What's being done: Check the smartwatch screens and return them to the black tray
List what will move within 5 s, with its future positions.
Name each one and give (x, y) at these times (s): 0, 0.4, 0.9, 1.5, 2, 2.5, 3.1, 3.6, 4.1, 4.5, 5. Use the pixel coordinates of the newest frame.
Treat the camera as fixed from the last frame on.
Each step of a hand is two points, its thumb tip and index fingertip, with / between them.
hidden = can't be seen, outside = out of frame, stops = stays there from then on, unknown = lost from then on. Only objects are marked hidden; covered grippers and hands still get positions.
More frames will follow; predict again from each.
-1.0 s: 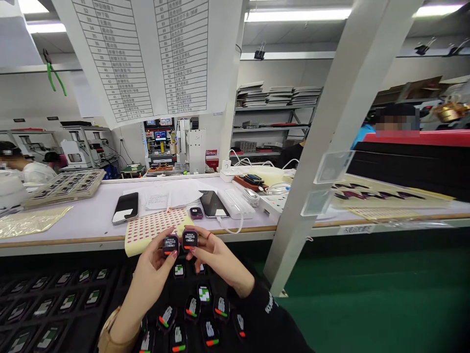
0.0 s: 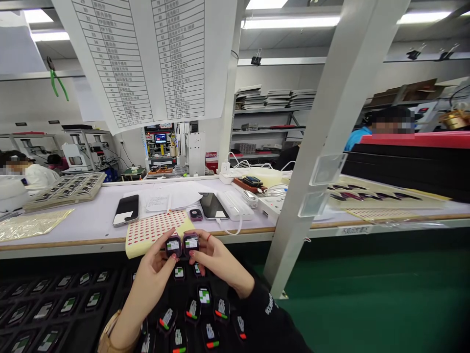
left hand: (177, 251)/(172, 230) (176, 252)/(172, 230) (176, 252)/(170, 231) (176, 253)/(169, 231) (177, 252)/(171, 230) (177, 252)/(171, 229) (175, 251)/(169, 231) (170, 243)/(170, 231) (177, 254)/(171, 230) stops
right hand: (187, 254)/(185, 235) (188, 256)/(184, 236) (189, 253)/(183, 234) (190, 254)/(184, 233) (190, 255)/(185, 233) (193, 243)/(186, 232) (198, 235)/(190, 231) (197, 235)/(190, 231) (197, 235)/(189, 231) (199, 235)/(191, 229) (202, 235)/(193, 227)

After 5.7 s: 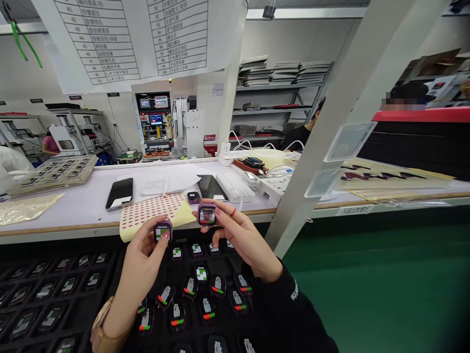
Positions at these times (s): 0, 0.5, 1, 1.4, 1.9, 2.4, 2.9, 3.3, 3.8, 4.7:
purple smartwatch: (162, 232) (164, 230) (167, 229) (168, 229) (168, 230) (166, 230) (155, 230) (142, 281) (162, 349) (159, 340)
purple smartwatch: (207, 214) (215, 212) (217, 213) (215, 213) (209, 217) (205, 219) (204, 220) (293, 288) (195, 344) (193, 335)
left hand: (168, 232)/(164, 217) (171, 233)/(165, 216) (173, 233)/(166, 216) (173, 233)/(167, 216) (174, 234)/(167, 217) (173, 234)/(167, 217) (165, 238)/(158, 215) (153, 300)/(150, 242) outside/(169, 319) (126, 264)/(125, 255)
right hand: (214, 209)/(203, 199) (223, 207)/(208, 197) (216, 221)/(207, 197) (212, 223)/(204, 198) (207, 219)/(197, 203) (204, 224)/(196, 206) (200, 235)/(199, 203) (264, 308)/(261, 225) outside/(183, 316) (230, 245)/(232, 245)

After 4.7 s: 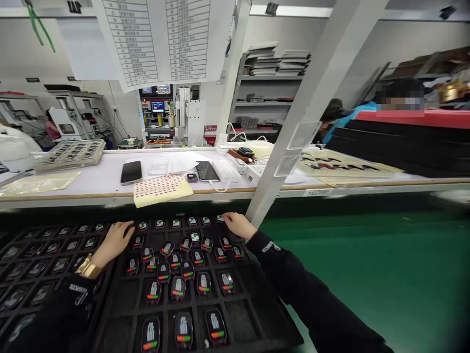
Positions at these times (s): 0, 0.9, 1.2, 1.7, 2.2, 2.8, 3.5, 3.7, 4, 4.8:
purple smartwatch: (142, 226) (142, 226) (142, 224) (143, 222) (163, 201) (169, 194) (170, 193) (171, 196) (174, 195) (178, 195)
purple smartwatch: (221, 218) (219, 215) (215, 213) (194, 226) (188, 195) (191, 195) (193, 194) stops
left hand: (135, 229)/(134, 224) (146, 221)/(143, 218) (144, 218)/(142, 218) (143, 214)/(144, 216) (167, 206)/(167, 191) (167, 194)/(170, 186) (176, 199)/(172, 186) (172, 197)/(172, 187) (175, 198)/(174, 187) (177, 196)/(176, 189)
right hand: (219, 219)/(221, 219) (216, 210)/(218, 209) (212, 207)/(213, 209) (198, 213)/(188, 223) (189, 197)/(183, 186) (193, 189)/(185, 190) (193, 190)/(187, 187) stops

